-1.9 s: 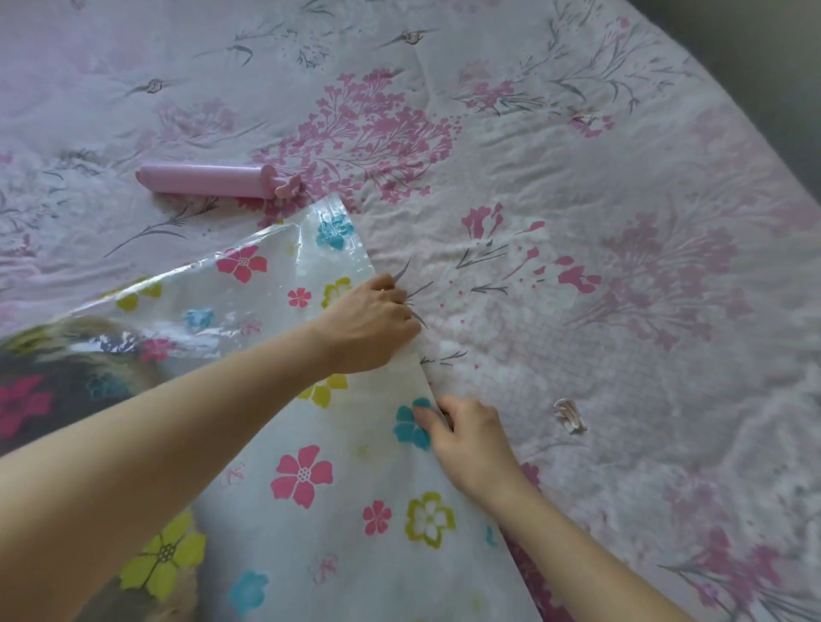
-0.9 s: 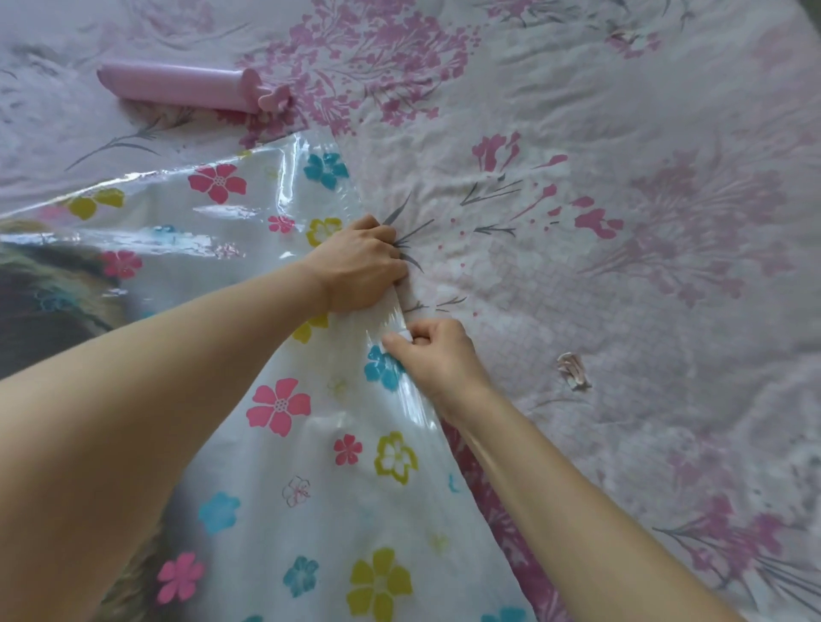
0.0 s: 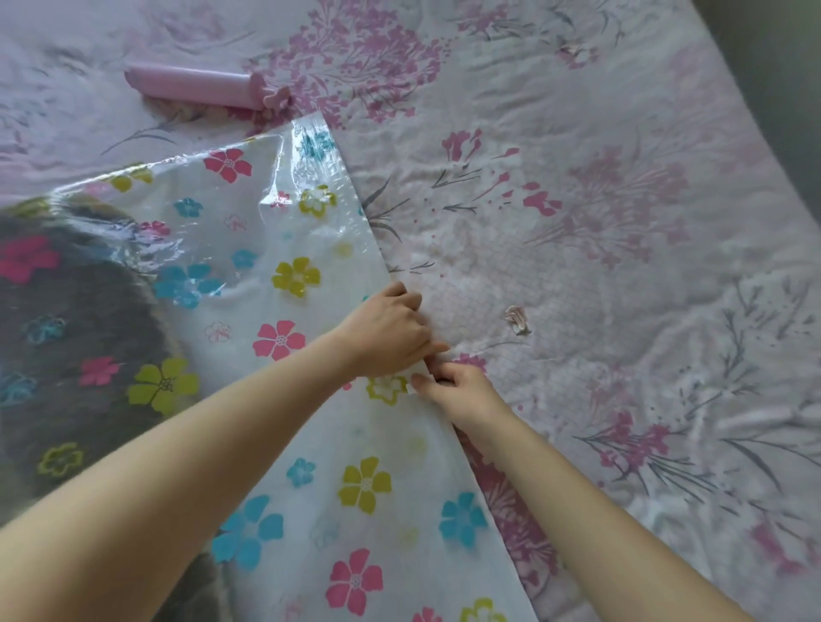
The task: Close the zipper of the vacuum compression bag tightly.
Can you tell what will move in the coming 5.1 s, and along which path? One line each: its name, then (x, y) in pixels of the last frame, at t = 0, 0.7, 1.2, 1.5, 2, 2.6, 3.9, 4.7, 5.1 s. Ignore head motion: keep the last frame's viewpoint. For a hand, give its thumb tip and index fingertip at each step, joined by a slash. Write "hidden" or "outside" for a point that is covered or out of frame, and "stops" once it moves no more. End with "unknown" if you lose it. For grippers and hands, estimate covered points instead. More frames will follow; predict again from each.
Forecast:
floral vacuum bag with dark clothing: (180, 404) (191, 403) (187, 413) (170, 453) (174, 483) (182, 487) outside outside (450, 600)
small white zipper slider: (422, 375) (445, 446) (477, 512) (483, 505) (503, 575) outside hidden hidden hidden
left hand: (445, 339)/(402, 346) (446, 331)/(409, 340) (453, 361)/(427, 364) (511, 465)/(464, 473) (510, 454)/(473, 451) (509, 460)/(470, 453) (140, 493)/(109, 432) (467, 532)/(375, 424) (687, 588)/(522, 423)
right hand: (409, 374)/(414, 386) (431, 441)/(441, 463) (463, 507)/(468, 524) (464, 505)/(481, 526) (487, 570)/(508, 604) outside (400, 404)/(412, 419) (734, 381)/(763, 420) outside

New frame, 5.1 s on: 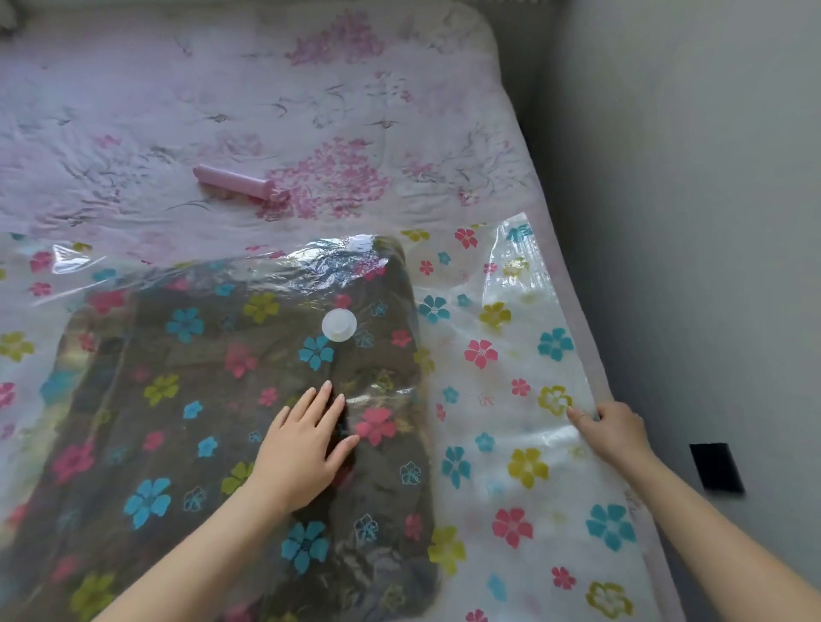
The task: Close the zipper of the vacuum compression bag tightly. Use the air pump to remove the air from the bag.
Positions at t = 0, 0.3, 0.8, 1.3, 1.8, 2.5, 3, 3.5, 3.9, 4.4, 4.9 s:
floral vacuum bag with dark clothing: (263, 442) (278, 438) (277, 437) (255, 408) (232, 401) (324, 454) stops
white round valve cap: (339, 324) (339, 324) (339, 324) (339, 324) (339, 324) (338, 333) (334, 328) (337, 329) (315, 262) (295, 211) (309, 231)
left hand: (360, 439)/(342, 385) (366, 446)/(350, 390) (353, 414)/(339, 393) (277, 358)/(249, 312) (258, 370)/(231, 342) (312, 373)/(294, 342) (314, 375)/(295, 340) (312, 373)/(294, 340) (260, 340)/(263, 324) (211, 243)/(216, 257) (240, 240)/(239, 245)
right hand: (571, 409)/(594, 432) (567, 418)/(576, 430) (513, 377)/(535, 342) (328, 331)/(350, 289) (324, 331)/(355, 301) (340, 338)/(335, 321) (321, 326)/(340, 305) (336, 327)/(340, 310) (312, 264)/(310, 254) (290, 215)/(289, 205) (290, 212)/(295, 197)

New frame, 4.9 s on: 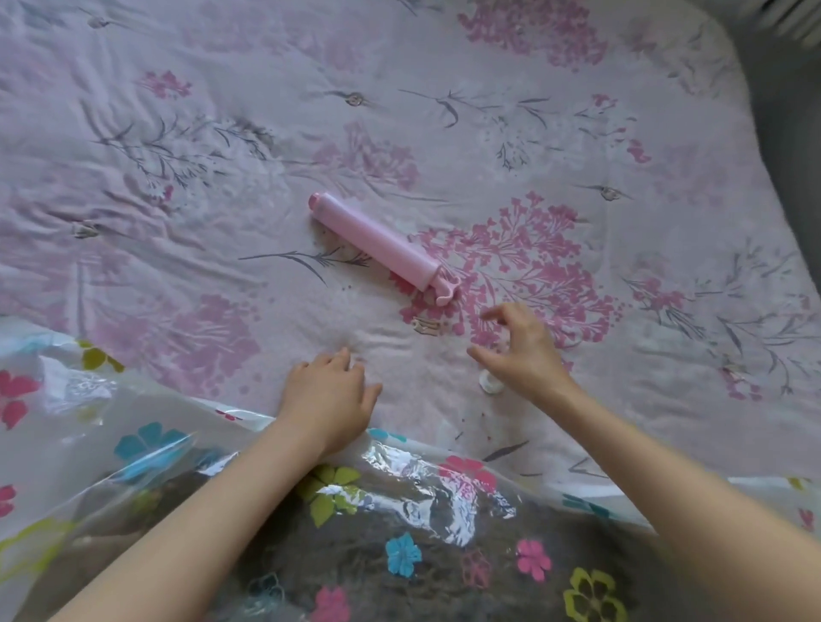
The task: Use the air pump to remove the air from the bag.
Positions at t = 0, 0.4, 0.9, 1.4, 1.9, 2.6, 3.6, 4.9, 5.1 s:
pink hand air pump: (381, 246) (375, 246) (460, 301) hidden hidden hidden hidden hidden hidden
left hand: (377, 376)/(361, 364) (386, 377)/(359, 365) (373, 380)/(355, 380) outside outside outside outside outside outside
right hand: (472, 345)/(481, 314) (432, 297)/(411, 247) (532, 331)/(513, 292) unknown

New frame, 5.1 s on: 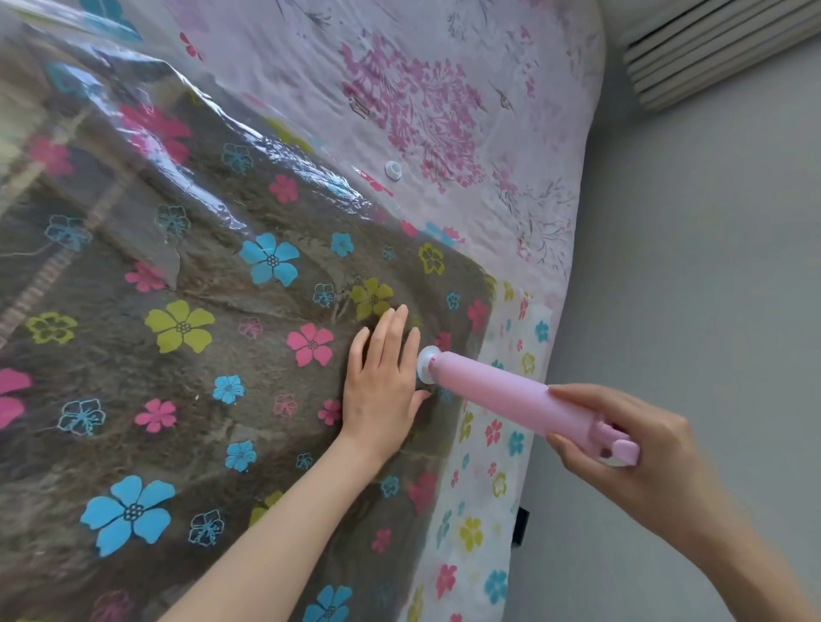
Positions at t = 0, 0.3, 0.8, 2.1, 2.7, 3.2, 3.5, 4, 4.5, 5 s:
pink hand air pump: (523, 401) (511, 389) (498, 387) (590, 377) (604, 402) (594, 401) (676, 426) (656, 418) (615, 416) (617, 412)
left hand: (418, 396)/(401, 332) (420, 388)/(395, 319) (473, 406)/(448, 330) (631, 389)/(594, 364) (616, 414)/(599, 380) (589, 403)/(594, 387) (625, 413)/(621, 389) (602, 404)/(571, 383) (599, 413)/(567, 380) (594, 410)/(564, 372)
right hand: (554, 451)/(547, 403) (542, 431)/(532, 383) (512, 421)/(516, 375) (615, 362)/(591, 354) (647, 404)/(632, 401) (644, 411)/(631, 409) outside/(819, 433) outside/(801, 441) (722, 433)/(708, 439) (731, 431)/(736, 440)

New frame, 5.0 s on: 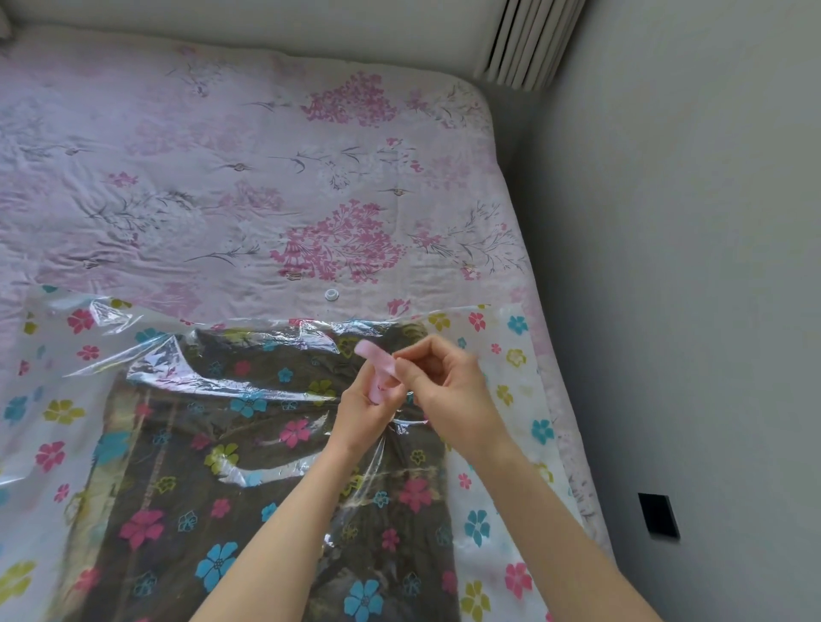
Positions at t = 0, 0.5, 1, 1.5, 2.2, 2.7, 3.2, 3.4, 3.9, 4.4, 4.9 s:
right hand: (392, 364)/(393, 368) (384, 363)/(391, 370) (388, 367)/(392, 378) (392, 355)/(393, 378) (388, 371)/(387, 395) (386, 357)/(384, 383) (386, 361)/(382, 385) (387, 387)/(384, 406) (396, 381)/(391, 404) (399, 365)/(392, 392) (395, 351)/(389, 383)

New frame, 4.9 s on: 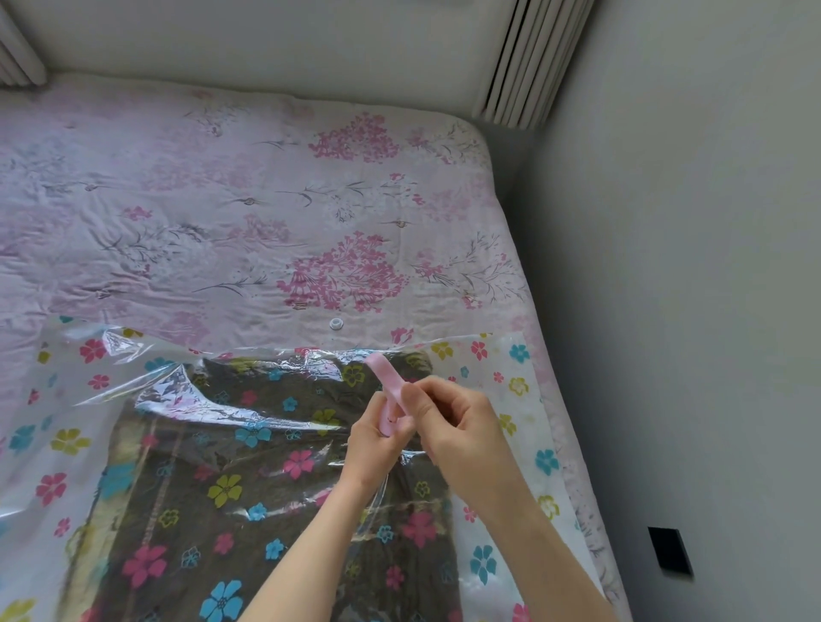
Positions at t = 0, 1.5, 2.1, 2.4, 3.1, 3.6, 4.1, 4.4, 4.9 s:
left hand: (418, 414)/(410, 414) (415, 415)/(410, 402) (412, 412)/(411, 405) (411, 408)/(407, 408) (420, 410)/(413, 393) (414, 413)/(410, 396) (417, 416)/(411, 403) stops
right hand: (402, 383)/(396, 414) (398, 383)/(393, 411) (407, 369)/(396, 399) (396, 408)/(394, 438) (404, 375)/(399, 401) (382, 382)/(389, 406) (396, 396)/(392, 419) (408, 399)/(398, 420) (404, 391)/(399, 416)

